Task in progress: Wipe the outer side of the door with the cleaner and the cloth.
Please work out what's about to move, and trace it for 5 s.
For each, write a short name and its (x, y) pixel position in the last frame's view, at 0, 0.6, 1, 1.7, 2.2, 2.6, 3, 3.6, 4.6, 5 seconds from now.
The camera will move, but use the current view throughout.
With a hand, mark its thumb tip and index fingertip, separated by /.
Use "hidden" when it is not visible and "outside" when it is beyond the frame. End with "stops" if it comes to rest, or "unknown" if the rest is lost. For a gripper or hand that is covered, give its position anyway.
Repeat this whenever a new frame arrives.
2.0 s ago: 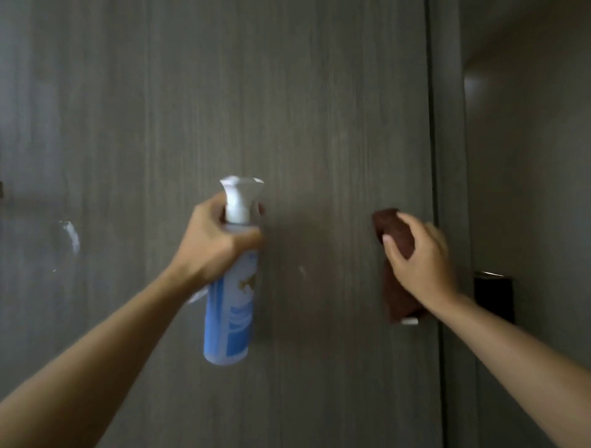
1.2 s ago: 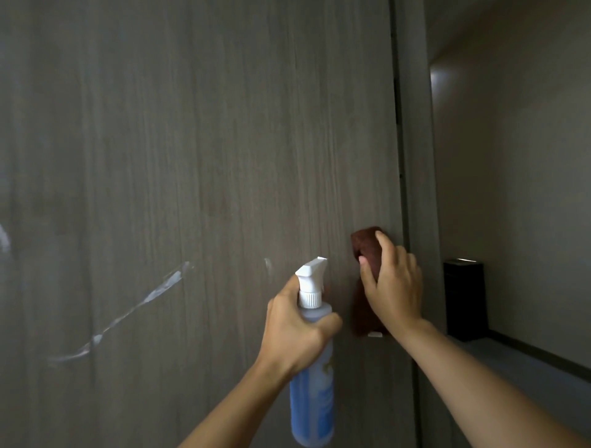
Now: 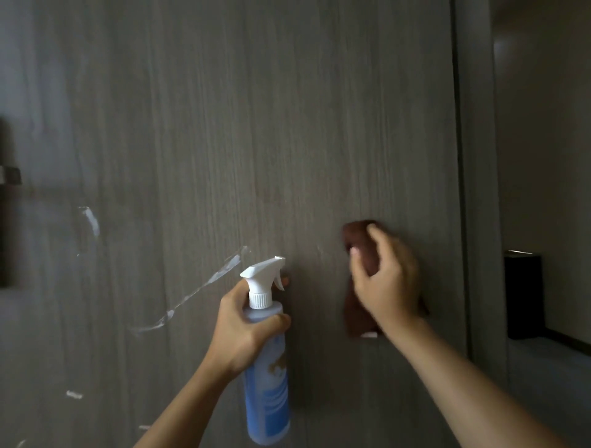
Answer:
blue spray bottle with white trigger: (265, 354) (269, 349) (266, 348) (268, 345) (270, 348) (269, 349) (266, 360) (241, 356) (185, 361) (156, 383)
dark brown folded cloth: (368, 279) (333, 288) (350, 266) (327, 191) (337, 192) (339, 194) (338, 303) (317, 284) (284, 228) (282, 231)
left hand: (283, 319)/(279, 288) (288, 317)/(281, 289) (286, 319)/(283, 286) (289, 316)/(283, 287) (289, 316)/(284, 287) (289, 316)/(284, 287) (284, 328)/(271, 305) (256, 316)/(249, 282) (215, 330)/(212, 298) (184, 353)/(185, 321)
right hand: (358, 249)/(372, 229) (316, 280)/(321, 236) (342, 263)/(354, 226) (314, 178)/(318, 141) (323, 180)/(332, 141) (328, 179)/(334, 140) (328, 301)/(303, 271) (301, 275)/(289, 238) (275, 216)/(293, 179) (272, 216)/(290, 179)

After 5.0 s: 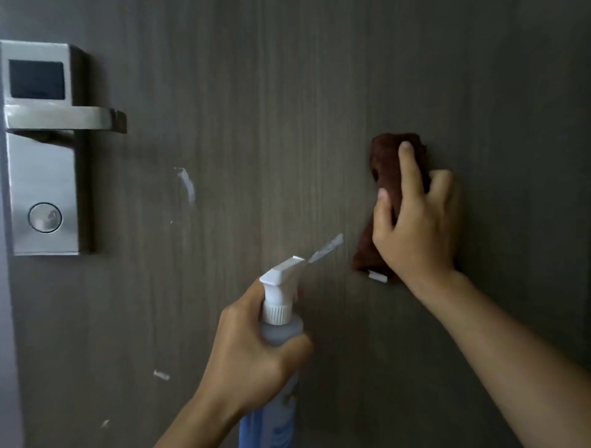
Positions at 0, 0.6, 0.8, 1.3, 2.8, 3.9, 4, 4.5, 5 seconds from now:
blue spray bottle with white trigger: (273, 372) (251, 379) (201, 369) (172, 373) (206, 444) outside outside outside (120, 436)
dark brown folded cloth: (395, 209) (405, 231) (378, 255) (355, 262) (341, 282) (303, 298) (282, 319) (273, 356) (294, 321)
left hand: (301, 340)/(298, 304) (280, 330)/(282, 288) (244, 323)/(242, 278) (206, 326)/(214, 281) (242, 389)/(238, 352) (147, 402)/(147, 348) (144, 398)/(143, 347) (158, 384)/(157, 336) (159, 370)/(158, 319)
right hand: (385, 191)/(414, 146) (395, 213)/(415, 171) (363, 235)/(383, 193) (343, 245)/(353, 205) (326, 267)/(328, 223) (293, 282)/(295, 241) (271, 304)/(273, 259) (258, 345)/(241, 305) (278, 306)/(271, 260)

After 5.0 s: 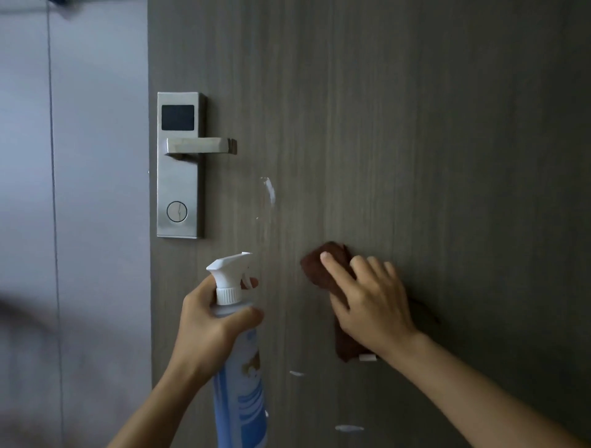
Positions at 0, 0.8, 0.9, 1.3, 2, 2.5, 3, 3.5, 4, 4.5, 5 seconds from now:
blue spray bottle with white trigger: (236, 357) (233, 285) (233, 287) (213, 286) (191, 305) (192, 307) (212, 303) (206, 328) (217, 331) (204, 346) (220, 383)
dark brown folded cloth: (348, 300) (339, 197) (337, 198) (316, 170) (281, 230) (279, 227) (283, 228) (308, 212) (329, 199) (333, 214) (330, 307)
left hand: (261, 317)/(253, 286) (255, 247)/(243, 222) (255, 245)/(246, 223) (237, 247)/(226, 229) (215, 270)/(212, 241) (216, 268)/(210, 241) (231, 267)/(223, 243) (229, 288)/(224, 261) (241, 290)/(231, 263) (227, 305)/(218, 275) (243, 343)/(228, 314)
right hand: (335, 288)/(331, 251) (323, 195)/(330, 143) (328, 197)/(326, 142) (302, 159)/(312, 115) (267, 224)/(256, 182) (267, 221)/(256, 182) (271, 221)/(267, 178) (288, 209)/(290, 166) (312, 179)/(324, 149) (317, 197)/(323, 163) (310, 295)/(310, 262)

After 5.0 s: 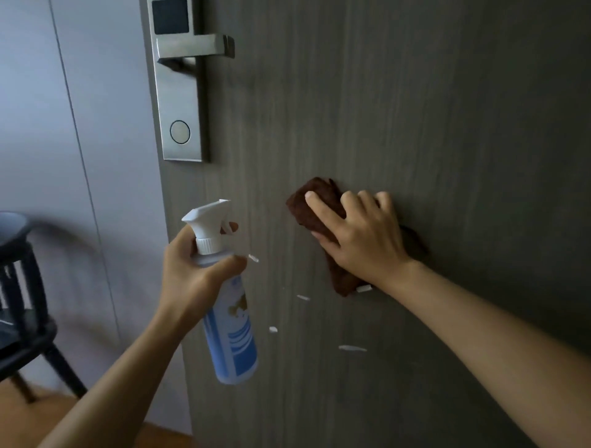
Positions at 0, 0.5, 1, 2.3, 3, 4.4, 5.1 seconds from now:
blue spray bottle with white trigger: (223, 295) (222, 323) (231, 353) (188, 344) (174, 344) (178, 370) (178, 365)
dark brown folded cloth: (339, 236) (346, 253) (326, 329) (276, 269) (272, 289) (270, 266) (256, 265)
left hand: (244, 261)/(232, 234) (240, 286)/(222, 259) (250, 332)/(243, 309) (212, 315)/(202, 300) (200, 308)/(183, 298) (205, 341)/(197, 323) (203, 335)/(197, 316)
right hand: (319, 223)/(320, 188) (330, 236)/(343, 201) (315, 310)/(335, 276) (263, 257)/(274, 223) (254, 285)/(254, 244) (255, 251)/(256, 216) (239, 248)/(251, 213)

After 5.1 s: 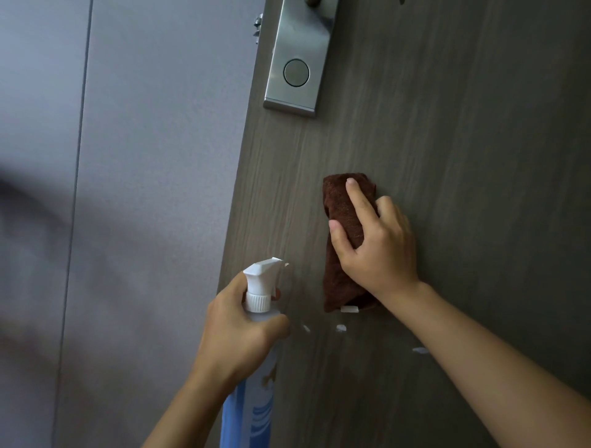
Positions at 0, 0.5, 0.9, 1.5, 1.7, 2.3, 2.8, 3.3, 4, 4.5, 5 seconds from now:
blue spray bottle with white trigger: (252, 363) (226, 346) (225, 347) (220, 341) (229, 345) (286, 346) (409, 381) (456, 412) (421, 391) (399, 388) (391, 382)
dark brown folded cloth: (353, 242) (308, 318) (305, 332) (329, 274) (315, 351) (362, 356) (476, 326) (589, 369) (481, 354) (492, 331) (446, 361)
left hand: (285, 324)/(278, 298) (256, 305)/(248, 279) (255, 306)/(248, 275) (253, 300)/(243, 269) (263, 304)/(254, 270) (314, 307)/(305, 278) (435, 360)/(429, 320) (475, 391)/(482, 354) (431, 364)/(435, 332) (416, 357)/(411, 326) (410, 353)/(404, 320)
right hand: (336, 219)/(356, 180) (285, 296)/(287, 259) (279, 309)/(283, 278) (321, 243)/(331, 217) (287, 325)/(285, 293) (351, 318)/(356, 287) (481, 299)/(491, 271) outside (470, 335)/(501, 313) (477, 314)/(510, 291) (434, 349)/(456, 317)

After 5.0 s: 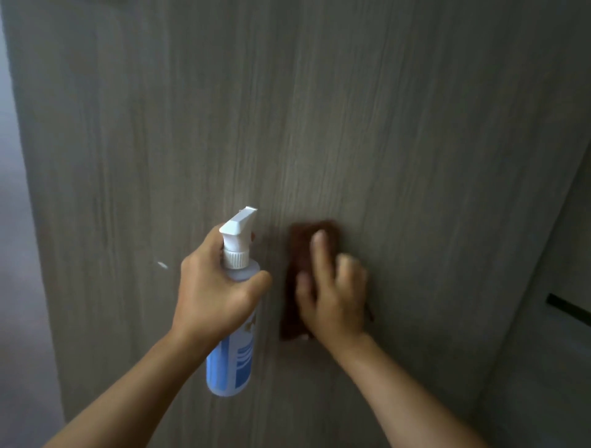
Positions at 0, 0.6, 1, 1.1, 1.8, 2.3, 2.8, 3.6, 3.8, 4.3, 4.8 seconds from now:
blue spray bottle with white trigger: (233, 305) (229, 311) (232, 309) (233, 307) (296, 337) (313, 341) (236, 313) (188, 322) (183, 329) (174, 319) (110, 315)
dark brown folded cloth: (312, 280) (312, 309) (312, 317) (342, 277) (428, 269) (417, 281) (326, 265) (326, 235) (300, 247) (305, 246) (220, 285)
left hand: (259, 274)/(253, 241) (258, 280)/(251, 250) (261, 277)/(254, 247) (261, 274)/(253, 246) (328, 313)/(323, 285) (344, 318)/(342, 286) (262, 284)/(263, 244) (219, 284)/(216, 252) (224, 293)/(218, 267) (207, 285)/(203, 252) (146, 278)/(126, 246)
right hand: (303, 269)/(324, 235) (300, 293)/(304, 263) (298, 301)/(295, 272) (334, 260)/(342, 231) (431, 252)/(453, 219) (419, 263)/(439, 230) (311, 250)/(344, 220) (317, 220)/(348, 185) (291, 234)/(316, 197) (293, 230)/(316, 194) (214, 262)/(217, 232)

